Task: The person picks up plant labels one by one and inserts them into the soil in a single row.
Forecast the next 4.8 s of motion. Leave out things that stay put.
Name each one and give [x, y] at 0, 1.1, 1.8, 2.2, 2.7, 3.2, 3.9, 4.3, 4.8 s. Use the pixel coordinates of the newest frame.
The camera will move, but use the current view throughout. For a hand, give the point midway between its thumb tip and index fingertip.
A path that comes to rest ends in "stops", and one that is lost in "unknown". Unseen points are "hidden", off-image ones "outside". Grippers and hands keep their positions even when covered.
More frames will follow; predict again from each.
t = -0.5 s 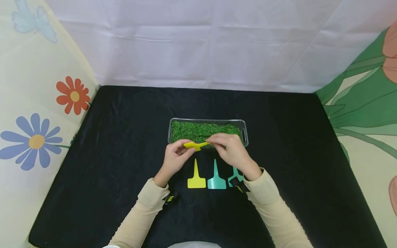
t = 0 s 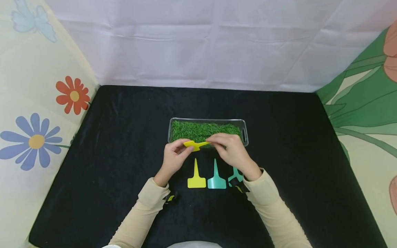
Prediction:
yellow plant label: [195, 145] [191, 145] [181, 140] [173, 137] [171, 134] [172, 131] [175, 131] [177, 131] [180, 132]
left hand: [201, 146] [196, 145] [185, 142] [178, 137] [175, 135] [177, 132] [178, 130] [179, 130] [183, 130]
right hand: [216, 142] [230, 144] [240, 148] [239, 149] [240, 151] [241, 151] stops

